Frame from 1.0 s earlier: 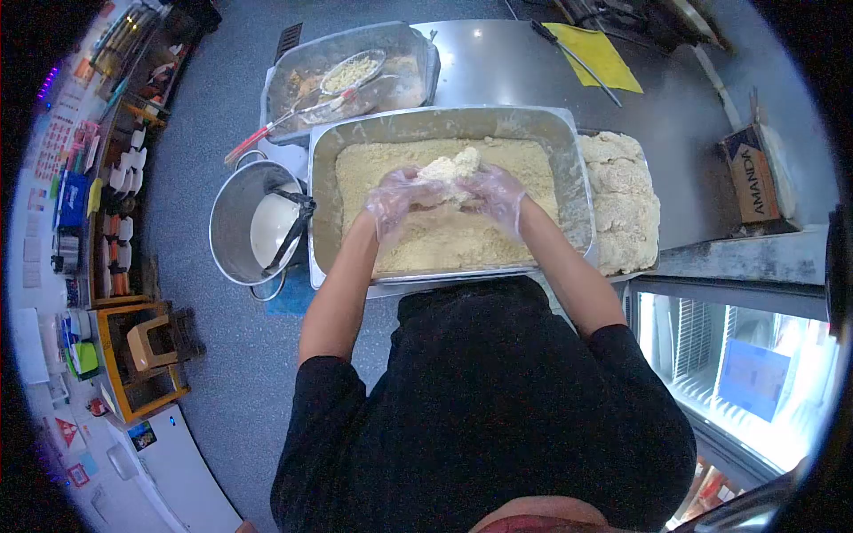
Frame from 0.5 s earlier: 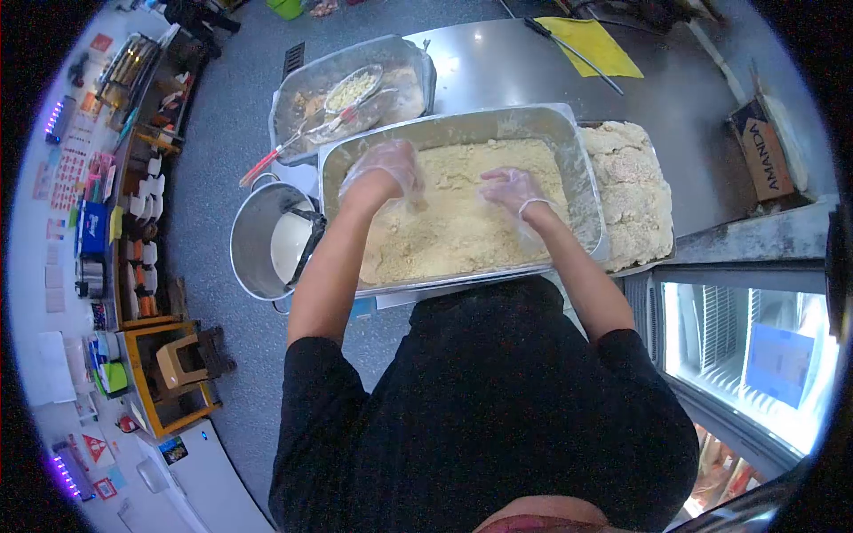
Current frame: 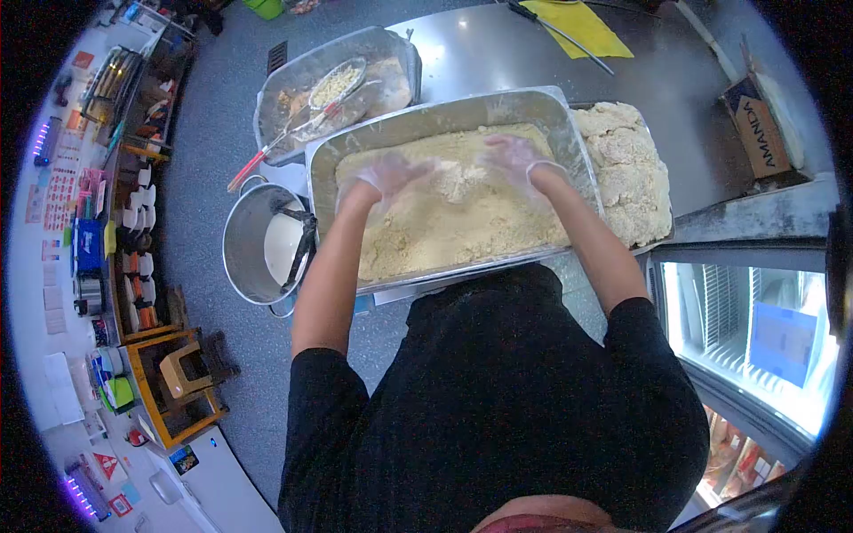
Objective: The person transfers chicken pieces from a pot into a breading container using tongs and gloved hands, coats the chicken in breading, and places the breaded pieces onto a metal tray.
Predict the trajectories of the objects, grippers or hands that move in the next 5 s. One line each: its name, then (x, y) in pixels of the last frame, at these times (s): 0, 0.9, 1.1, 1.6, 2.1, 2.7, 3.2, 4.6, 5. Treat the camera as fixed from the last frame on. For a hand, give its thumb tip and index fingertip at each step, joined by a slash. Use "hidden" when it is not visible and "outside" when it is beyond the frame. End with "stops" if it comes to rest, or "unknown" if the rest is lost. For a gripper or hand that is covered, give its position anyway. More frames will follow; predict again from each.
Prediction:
breaded chicken piece: (458, 179) hidden hidden hidden hidden hidden hidden (435, 182) (426, 165)
left hand: (431, 171)/(400, 172) (471, 169)/(477, 151) (490, 187)/(500, 158) (497, 197)/(514, 164) (480, 193)/(492, 162) (395, 183)/(393, 179) (421, 179)/(400, 181) (412, 172)/(398, 150) (440, 170)/(422, 158)
right hand: (483, 158)/(483, 149) (522, 164)/(523, 163) (526, 155)/(530, 158) (530, 152)/(530, 153) (522, 149)/(523, 152) (527, 151)/(530, 154) (524, 147)/(528, 149) (445, 204)/(440, 180) (456, 191)/(462, 129)

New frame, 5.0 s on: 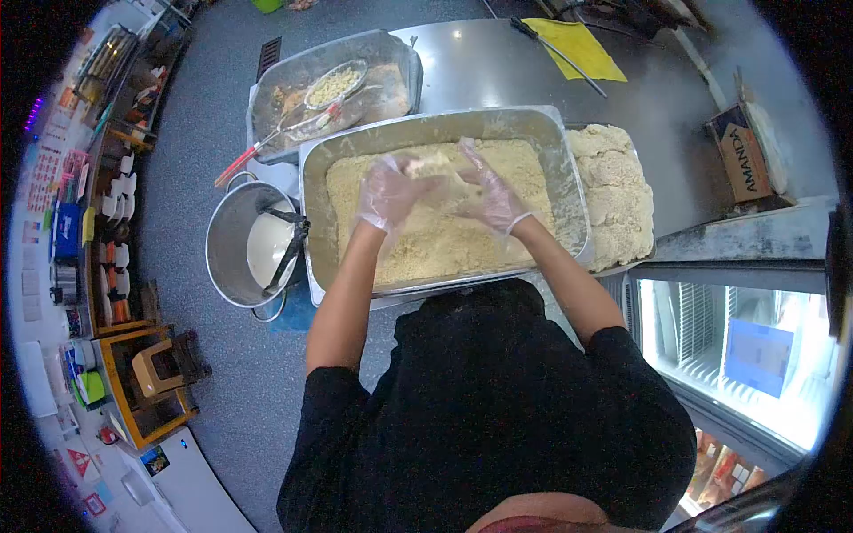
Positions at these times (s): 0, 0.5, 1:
breaded chicken piece: (436, 177) (433, 174) (546, 176)
left hand: (441, 182)/(422, 168) (434, 167)/(412, 152) (533, 165)/(528, 157)
right hand: (453, 203)/(463, 143) (445, 209)/(442, 170) (570, 189)/(557, 175)

